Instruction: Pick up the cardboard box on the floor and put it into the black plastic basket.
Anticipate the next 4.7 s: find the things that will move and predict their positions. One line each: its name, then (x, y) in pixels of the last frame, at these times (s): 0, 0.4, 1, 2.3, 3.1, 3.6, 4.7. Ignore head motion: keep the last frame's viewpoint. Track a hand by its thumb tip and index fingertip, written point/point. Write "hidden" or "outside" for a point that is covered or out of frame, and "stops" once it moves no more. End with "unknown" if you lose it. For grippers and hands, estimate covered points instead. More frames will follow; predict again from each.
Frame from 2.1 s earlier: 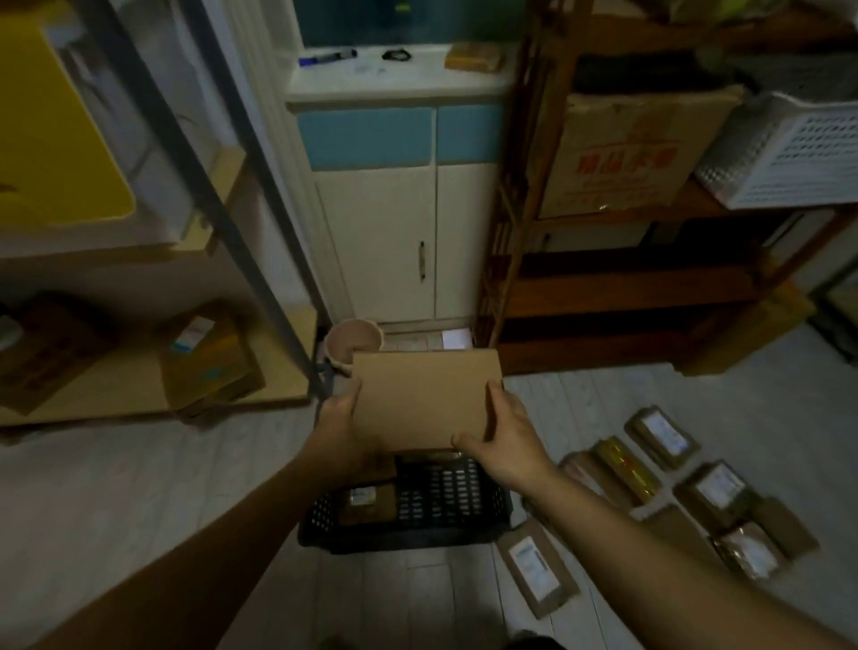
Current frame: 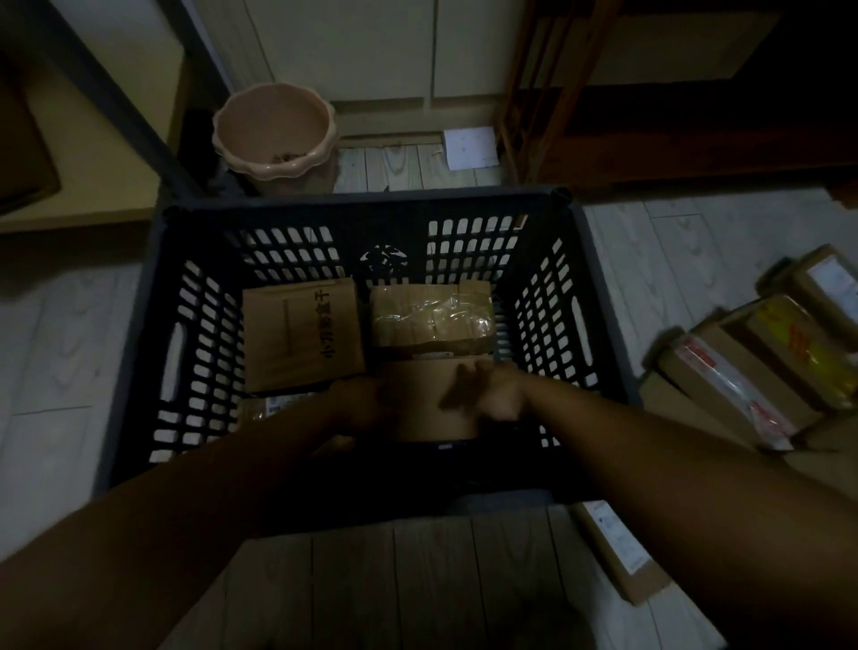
right hand: (462, 409)/(461, 385) (747, 278)/(709, 167) unknown

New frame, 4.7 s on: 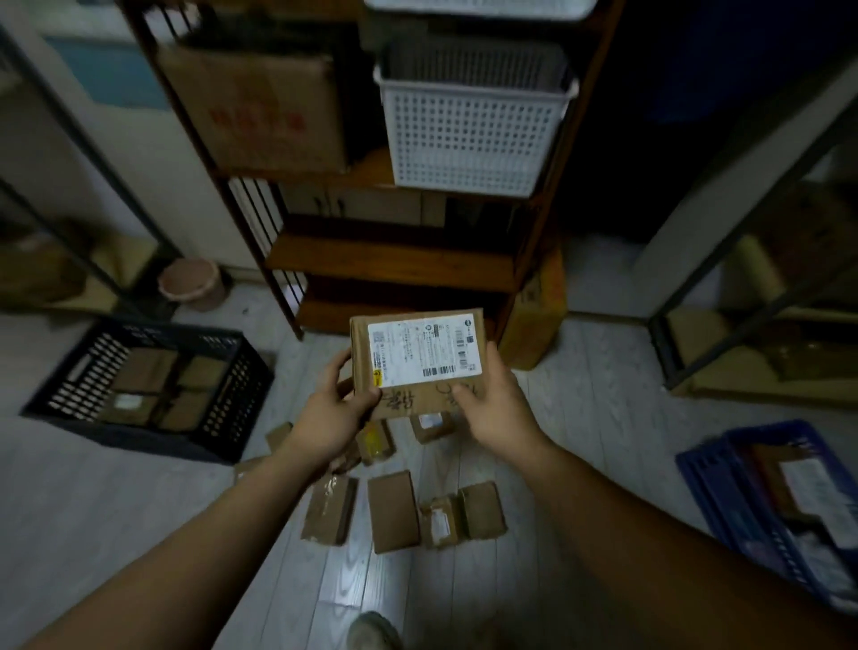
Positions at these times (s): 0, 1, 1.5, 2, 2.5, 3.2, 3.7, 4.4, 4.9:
cardboard box with large white label and handwriting: (420, 360) outside outside outside outside (166, 355) (194, 367) (205, 367) (207, 367)
left hand: (376, 388)/(356, 346) outside outside outside outside (146, 373)/(156, 348) (172, 382)/(181, 363) (181, 378)/(189, 355) (2, 328)/(30, 304)
right hand: (457, 383)/(476, 335) outside outside outside outside (167, 373)/(182, 351) (199, 385)/(209, 368) (204, 389)/(220, 365) (70, 328)/(106, 321)

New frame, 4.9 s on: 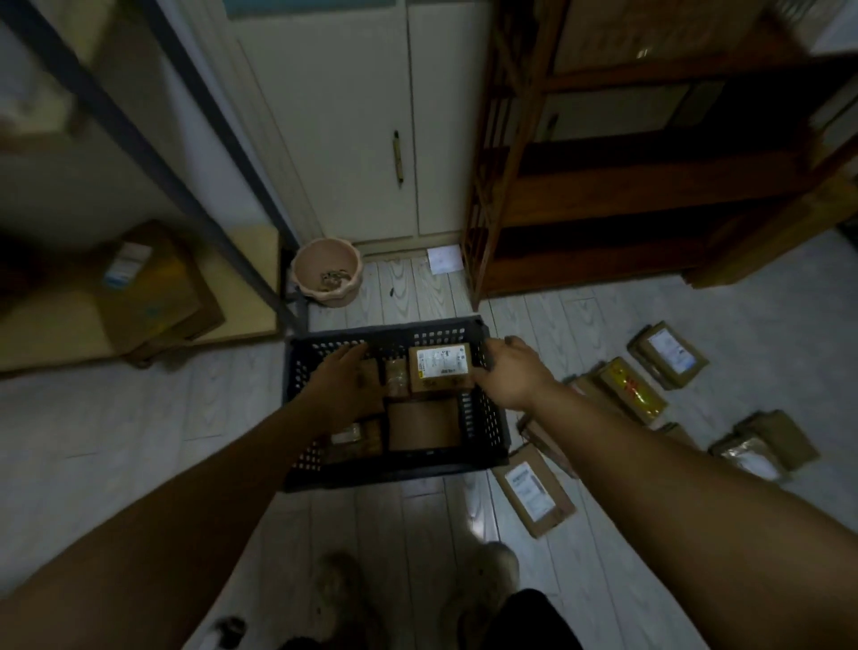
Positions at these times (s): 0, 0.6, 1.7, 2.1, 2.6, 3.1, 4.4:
left hand: (395, 396)/(368, 349) outside/(195, 507) unknown
right hand: (467, 368)/(479, 345) (586, 623)/(598, 465) unknown

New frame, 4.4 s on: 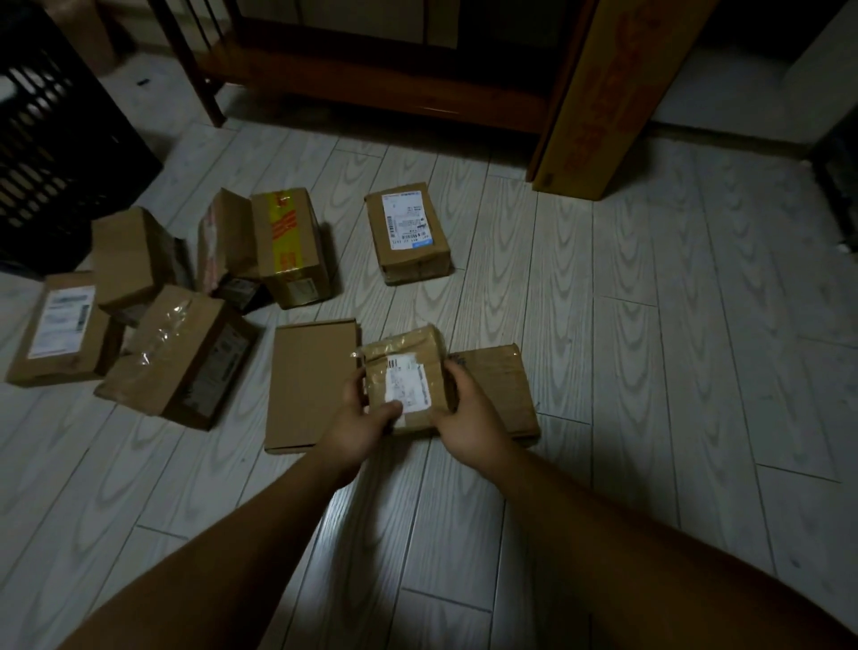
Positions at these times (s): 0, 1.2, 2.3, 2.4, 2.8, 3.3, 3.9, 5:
small taped cardboard box with white label: (405, 379) hidden hidden hidden hidden hidden outside outside

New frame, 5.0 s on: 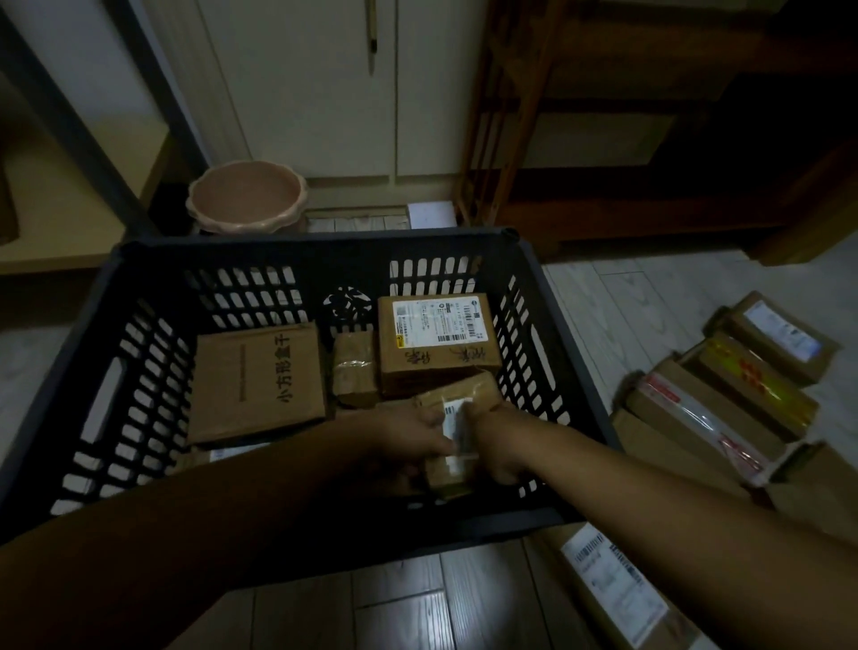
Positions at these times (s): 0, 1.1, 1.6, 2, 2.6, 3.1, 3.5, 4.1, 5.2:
small taped cardboard box with white label: (460, 429) (478, 423) stops
left hand: (449, 448)/(452, 430) (429, 224)/(436, 158) unknown
right hand: (492, 475)/(468, 398) (613, 218)/(597, 166) unknown

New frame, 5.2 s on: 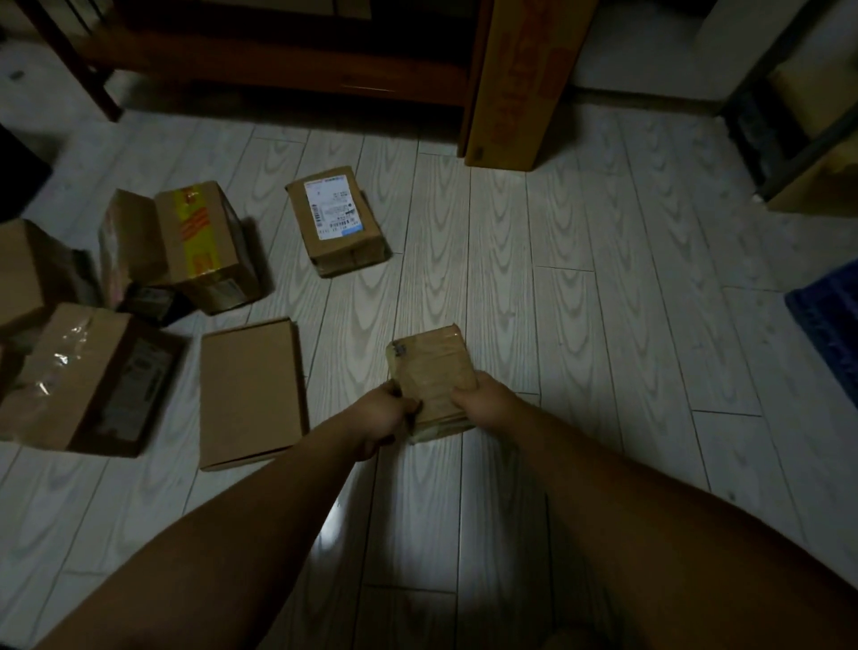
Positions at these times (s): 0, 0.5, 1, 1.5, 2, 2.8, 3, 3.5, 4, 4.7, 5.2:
small taped wrinkled brown cardboard box: (433, 379) (440, 295) (412, 52) hidden hidden hidden hidden hidden hidden outside outside
left hand: (423, 401)/(408, 383) (421, 306)/(405, 274) (342, 64)/outside unknown
right hand: (449, 387)/(460, 377) (454, 320)/(480, 296) (435, 29)/(479, 4) unknown

